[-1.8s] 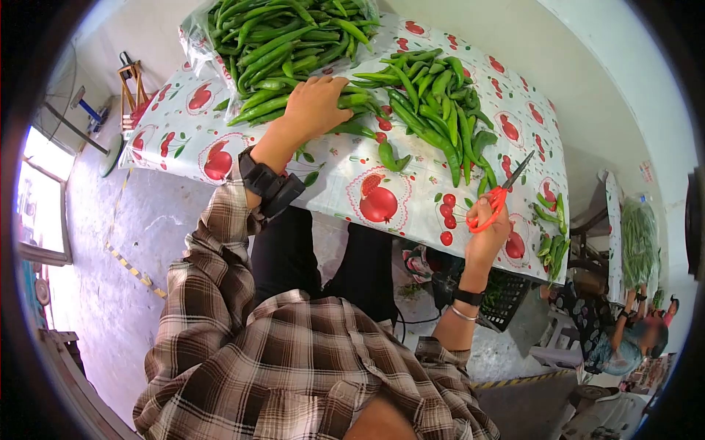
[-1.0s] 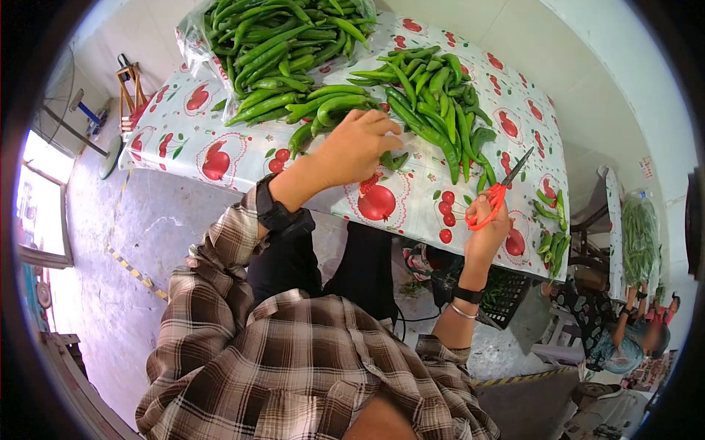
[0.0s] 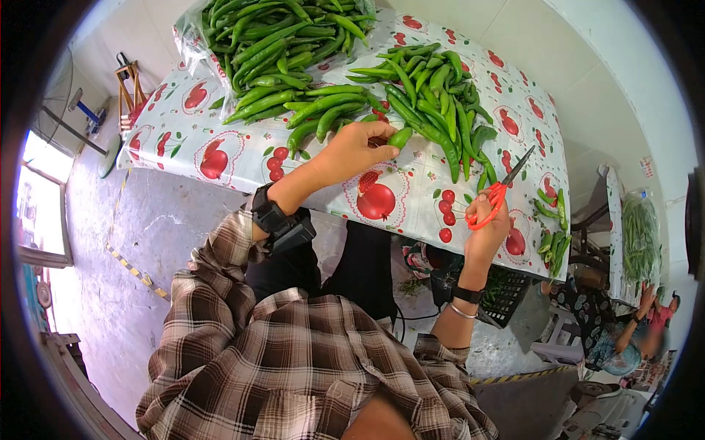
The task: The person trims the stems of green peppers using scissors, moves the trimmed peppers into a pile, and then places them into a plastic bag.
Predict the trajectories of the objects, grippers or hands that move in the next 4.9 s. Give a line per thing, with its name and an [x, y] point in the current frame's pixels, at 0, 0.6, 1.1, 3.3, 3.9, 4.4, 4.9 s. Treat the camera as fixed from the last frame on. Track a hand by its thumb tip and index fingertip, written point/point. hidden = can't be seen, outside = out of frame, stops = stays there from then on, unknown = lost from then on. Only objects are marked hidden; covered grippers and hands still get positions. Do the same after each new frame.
short green pepper: [399, 137] [389, 120] [386, 120] [376, 128] [377, 134] stops
left hand: [399, 153]/[400, 141] [381, 135]/[382, 115] [382, 136]/[379, 117] [374, 143]/[380, 115] [377, 148]/[380, 127] stops

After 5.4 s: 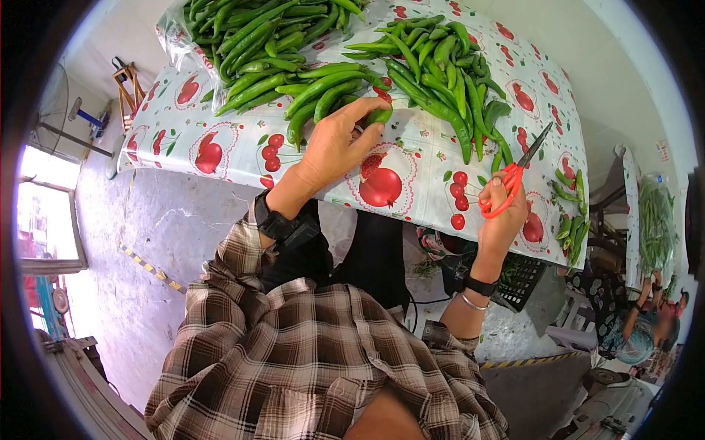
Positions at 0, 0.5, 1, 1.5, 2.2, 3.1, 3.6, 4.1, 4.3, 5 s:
short green pepper: [379, 115] [378, 116] [377, 118] [375, 121] [373, 122] [375, 127] stops
left hand: [380, 130]/[383, 108] [379, 130]/[381, 112] [380, 131]/[383, 112] [380, 132]/[382, 114] [381, 132]/[383, 114] [381, 139]/[385, 120] stops

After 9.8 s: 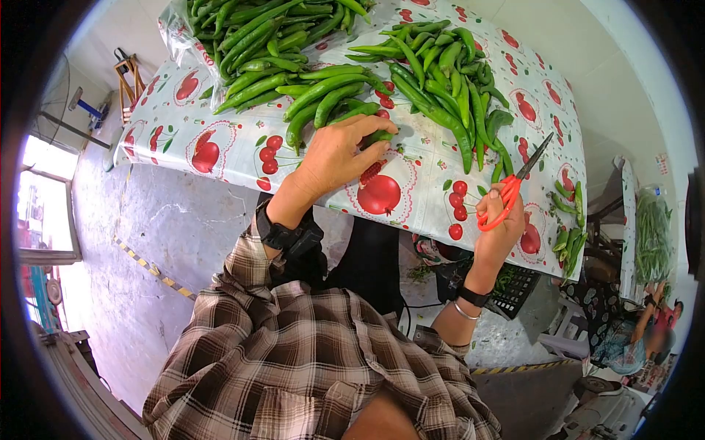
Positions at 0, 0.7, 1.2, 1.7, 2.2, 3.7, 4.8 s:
short green pepper: [378, 136] [378, 136] [378, 136] [378, 137] [378, 137] hidden [304, 74]

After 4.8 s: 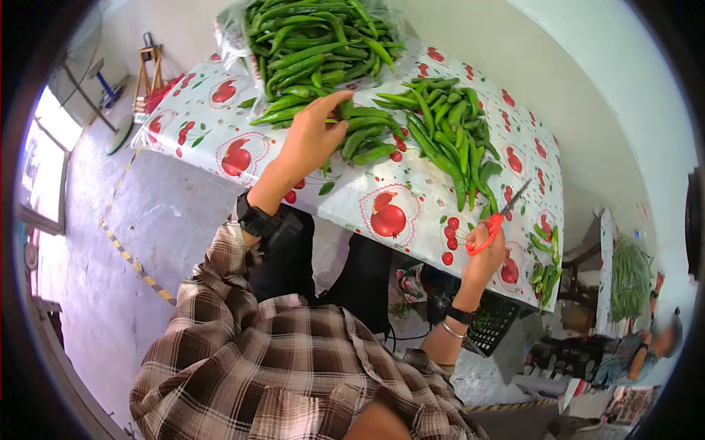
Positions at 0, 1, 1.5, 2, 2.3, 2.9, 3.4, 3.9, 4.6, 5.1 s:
handful of long green peppers: [435, 152] [435, 152] [452, 169] [442, 169] [438, 173] [402, 183] [413, 170] [417, 170] [421, 177] [425, 189]
left hand: [345, 122]/[349, 93] [437, 177]/[454, 160] [445, 170]/[478, 165] [438, 169]/[465, 162] [437, 168]/[459, 169] [380, 186]/[421, 185] [402, 198]/[408, 158] [415, 160]/[417, 126] [399, 179]/[431, 150] [402, 201]/[429, 175]

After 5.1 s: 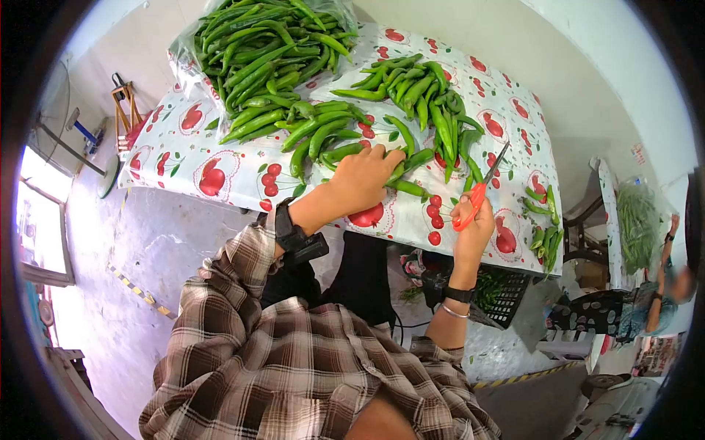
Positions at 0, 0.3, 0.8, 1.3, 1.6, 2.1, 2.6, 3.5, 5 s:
orange-handled scissors: [479, 190] [479, 190] [479, 190] [479, 190] [479, 191] [480, 190] [479, 191] [479, 189] [502, 215]
handful of long green peppers: [394, 172] [382, 175] [325, 121] [289, 92] [294, 86] [277, 99] stops
left hand: [377, 188]/[399, 157] [360, 187]/[383, 156] [306, 142]/[328, 103] [299, 106]/[297, 71] [306, 98]/[303, 61] [350, 105]/[356, 70] [298, 164]/[282, 114] [411, 123]/[410, 77] [372, 204]/[374, 192]
right hand: [463, 197]/[462, 197] [463, 197]/[462, 198] [464, 196]/[463, 197] [464, 198]/[463, 197] [465, 197]/[464, 198] [465, 197]/[463, 197] [462, 199]/[463, 197] [461, 200]/[464, 197] [502, 192]/[521, 189]

